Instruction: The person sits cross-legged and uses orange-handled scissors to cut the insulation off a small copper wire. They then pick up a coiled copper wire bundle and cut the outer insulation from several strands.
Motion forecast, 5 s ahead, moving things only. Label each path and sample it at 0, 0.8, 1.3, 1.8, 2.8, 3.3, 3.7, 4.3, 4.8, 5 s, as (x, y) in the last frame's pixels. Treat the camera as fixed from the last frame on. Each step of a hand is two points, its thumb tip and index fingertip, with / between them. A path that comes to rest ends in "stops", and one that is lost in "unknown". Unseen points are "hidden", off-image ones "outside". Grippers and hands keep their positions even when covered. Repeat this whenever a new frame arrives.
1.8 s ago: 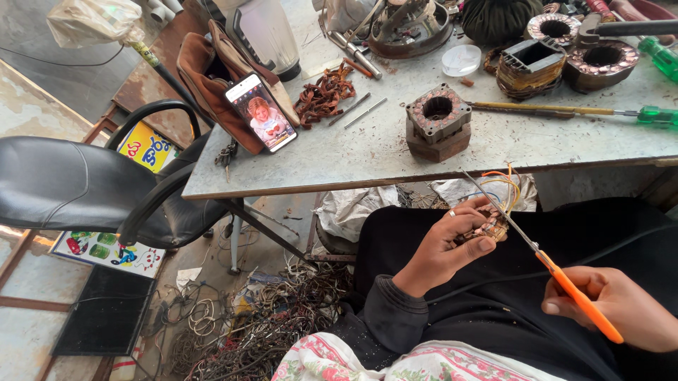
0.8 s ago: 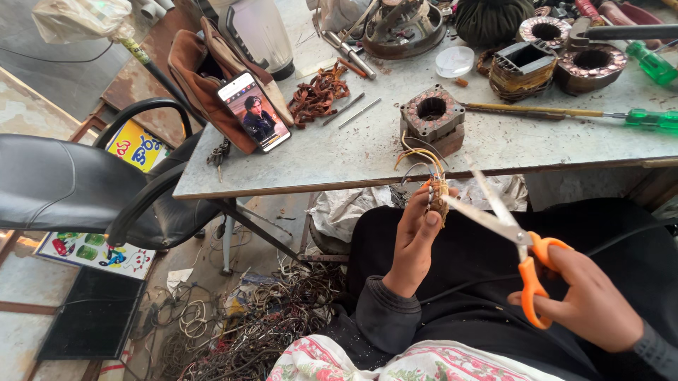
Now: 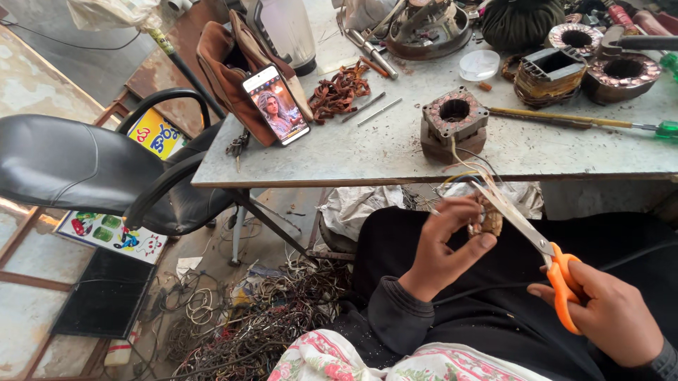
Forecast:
orange-handled scissors: (546, 249) (531, 257) (535, 256) (539, 258) (534, 259) (532, 259) (537, 254) (533, 258) stops
small copper coil with colored lead wires: (485, 217) (423, 200) (447, 213) (442, 211) (428, 216) (431, 211) (437, 217) (441, 215) (434, 211) (435, 211)
left hand: (493, 240)/(482, 219) (429, 211)/(409, 174) (464, 223)/(444, 183) (442, 222)/(439, 185) (455, 227)/(428, 187) (439, 222)/(421, 185) (462, 227)/(431, 188) (437, 220)/(438, 187) (424, 210)/(428, 183) (426, 210)/(429, 184)
right hand: (537, 293)/(556, 275) (539, 304)/(563, 293) (535, 300)/(564, 292) (537, 306)/(555, 287) (537, 302)/(567, 298) (531, 304)/(565, 299) (541, 299)/(576, 299) (532, 302)/(566, 297) stops

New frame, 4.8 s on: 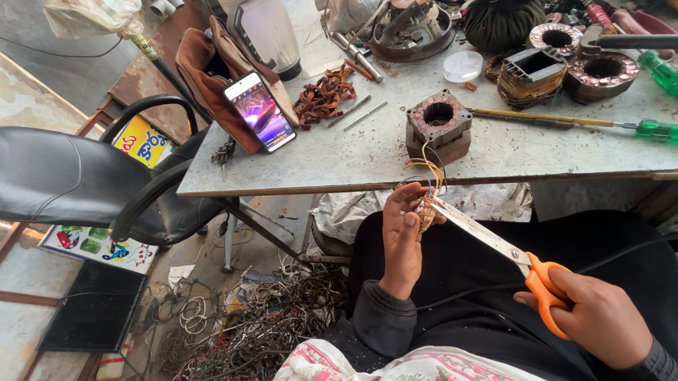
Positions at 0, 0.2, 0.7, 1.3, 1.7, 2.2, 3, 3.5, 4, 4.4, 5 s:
left hand: (412, 213)/(416, 185) (414, 214)/(417, 186) (415, 213)/(419, 187) (414, 213)/(418, 187) (415, 214)/(419, 188) (407, 210)/(411, 185) (410, 213)/(405, 185) (411, 214)/(408, 186) (400, 213)/(415, 187) (408, 217)/(408, 186) (426, 229)/(407, 191)
right hand: (523, 302)/(552, 292) (521, 303)/(551, 293) (523, 304)/(551, 294) (522, 303)/(549, 292) (523, 302)/(550, 291) (524, 302)/(554, 292) (523, 304)/(554, 293) (522, 302)/(551, 291) (514, 305)/(537, 289) (518, 307)/(540, 291) (521, 308)/(544, 294)

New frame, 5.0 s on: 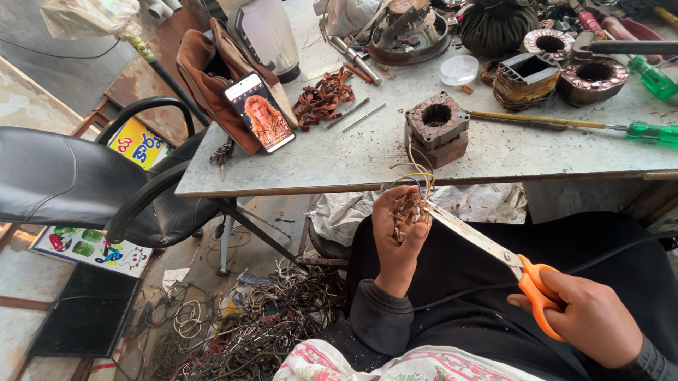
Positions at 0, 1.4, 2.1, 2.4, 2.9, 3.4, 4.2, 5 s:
orange-handled scissors: (511, 259) (490, 274) (501, 262) (504, 260) (508, 256) (507, 257) (507, 252) (511, 251)
small copper coil with colored lead wires: (411, 215) (429, 216) (396, 203) (400, 203) (406, 195) (407, 196) (407, 203) (418, 209)
left hand: (423, 225)/(404, 189) (394, 202)/(434, 189) (409, 217)/(385, 179) (416, 217)/(383, 179) (420, 212)/(392, 175) (408, 210)/(398, 174) (438, 217)/(386, 180) (407, 211)/(391, 184)
right hand: (516, 305)/(538, 291) (495, 322)/(491, 311) (494, 307)/(523, 287) (496, 305)/(524, 285) (501, 304)/(525, 282) (502, 304)/(530, 288) (502, 302)/(528, 282) (506, 296)/(540, 288)

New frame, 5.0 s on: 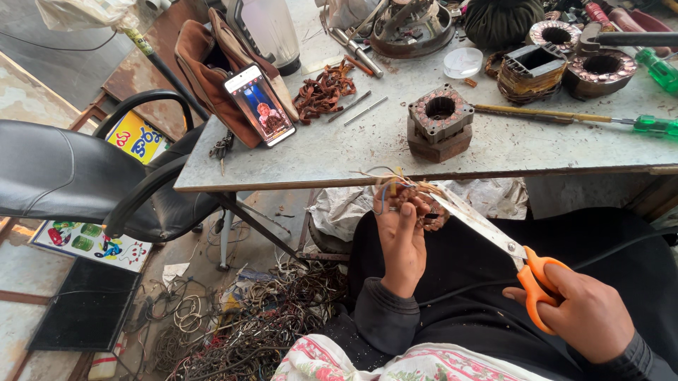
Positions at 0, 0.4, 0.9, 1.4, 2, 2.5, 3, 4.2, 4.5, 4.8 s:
orange-handled scissors: (514, 250) (506, 255) (502, 259) (500, 261) (502, 261) (507, 256) (508, 259) (500, 262) (499, 263) (492, 282)
small copper coil with colored lead wires: (421, 206) (420, 207) (416, 216) (415, 220) (405, 222) stops
left hand: (409, 209)/(393, 181) (394, 195)/(411, 187) (391, 196)/(413, 184) (387, 194)/(409, 199) (376, 199)/(391, 204) (372, 203)/(388, 204) (383, 204)/(395, 207) (372, 202)/(385, 208) (375, 205)/(388, 209) (377, 206)/(388, 211)
right hand: (508, 295)/(542, 287) (504, 301)/(538, 291) (498, 303)/(533, 290) (498, 306)/(529, 290) (500, 303)/(534, 291) (513, 293)/(543, 286) (505, 292)/(543, 292) (495, 300)/(530, 289) (495, 298)/(531, 291) (490, 323)/(501, 313)

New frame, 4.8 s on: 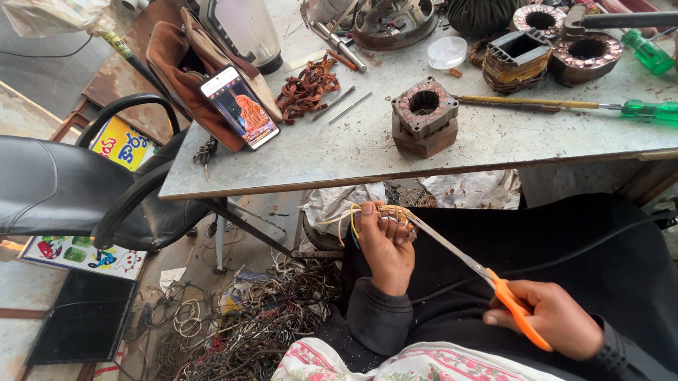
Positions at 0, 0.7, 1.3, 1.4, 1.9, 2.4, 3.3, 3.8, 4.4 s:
orange-handled scissors: (485, 274) (486, 260) (487, 268) (487, 267) (499, 265) (496, 298) (501, 276) (494, 298) (492, 292)
small copper coil with colored lead wires: (394, 221) (390, 217) (381, 219) (383, 218) (389, 225) (400, 245) (410, 232) (413, 231) (400, 219)
left hand: (366, 205)/(378, 209) (369, 191)/(378, 206) (362, 188)/(375, 198) (365, 188)/(379, 198) (372, 193)/(386, 206) (404, 208)/(408, 226) (411, 197)/(417, 213) (418, 196)/(423, 212) (384, 189)/(393, 201)
right hand: (485, 316)/(495, 305) (486, 302)/(509, 284) (489, 311)/(516, 288) (489, 310)/(517, 288) (508, 304)/(542, 289) (523, 354)/(528, 338) (506, 312)/(532, 302) (515, 341)/(516, 342) (505, 332)/(519, 332)

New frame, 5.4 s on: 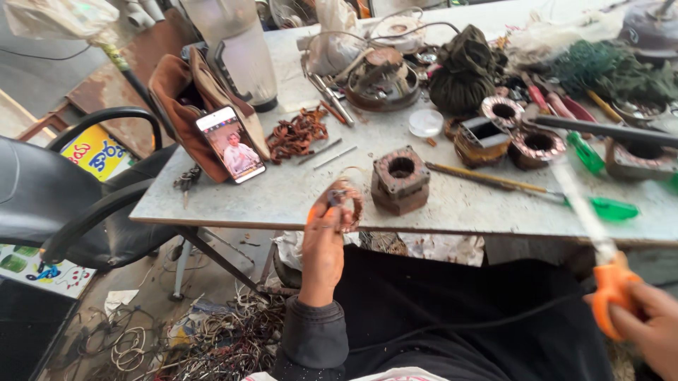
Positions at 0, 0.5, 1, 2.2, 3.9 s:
small copper coil with colored lead wires: (345, 206) (383, 153) (343, 167) (341, 160) (345, 210)
square metal stator core: (400, 173) (400, 173) (400, 173) (382, 124) (356, 117)
left hand: (336, 207)/(339, 186) (390, 168)/(381, 139) (345, 171)/(336, 154) (345, 178)/(336, 155) (327, 215)/(341, 182)

